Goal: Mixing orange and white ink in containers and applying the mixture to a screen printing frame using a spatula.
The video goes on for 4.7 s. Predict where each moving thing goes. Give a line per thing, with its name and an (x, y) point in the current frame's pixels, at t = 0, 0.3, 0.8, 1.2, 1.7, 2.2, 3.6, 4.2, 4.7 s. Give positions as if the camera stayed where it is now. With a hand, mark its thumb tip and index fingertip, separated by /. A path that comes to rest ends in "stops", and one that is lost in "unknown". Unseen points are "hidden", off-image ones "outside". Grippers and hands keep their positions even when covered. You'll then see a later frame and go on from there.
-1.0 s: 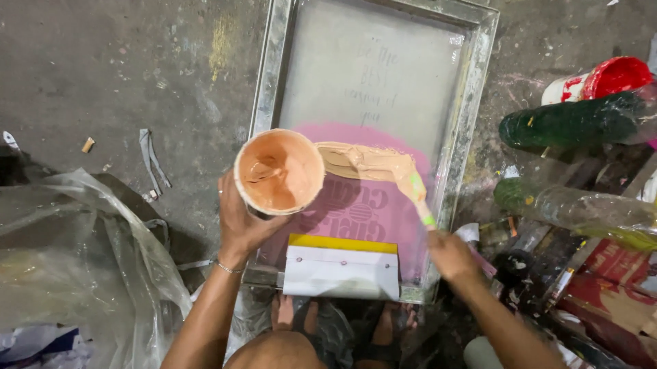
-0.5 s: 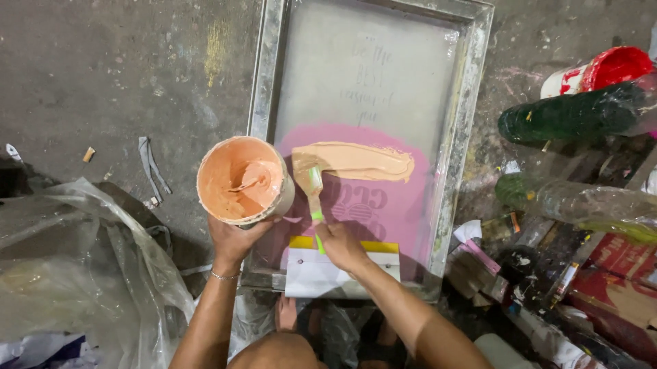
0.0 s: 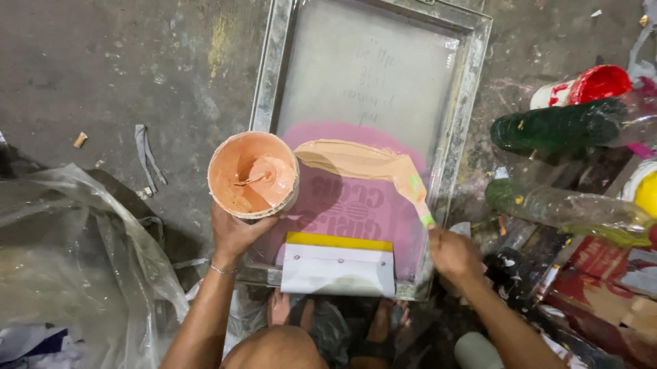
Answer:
white tub of peach-orange ink: (255, 176) (249, 178) (259, 178) (322, 170) (364, 215) (229, 208) hidden hidden hidden
green spatula coated in peach ink: (421, 203) (358, 203) (423, 200) (476, 206) (410, 225) (268, 190) hidden hidden hidden
metal screen printing frame: (361, 146) (361, 146) (361, 146) (361, 146) (361, 146) (357, 144) (424, 178) (424, 221) (420, 159)
metal squeegee with yellow blade: (339, 265) (339, 265) (339, 265) (339, 265) (339, 265) (339, 265) outside hidden hidden
left hand: (280, 218)/(243, 177) (275, 220)/(238, 178) (284, 219)/(237, 174) (327, 207)/(294, 146) (373, 244)/(365, 186) (275, 243)/(214, 194) unknown
right hand: (426, 234)/(433, 253) (354, 219)/(347, 236) (443, 225)/(447, 244) (514, 234)/(539, 270) (530, 212)/(463, 254) (450, 211)/(452, 209) (599, 285)/(569, 278) (599, 319)/(538, 313) (541, 278)/(499, 288)

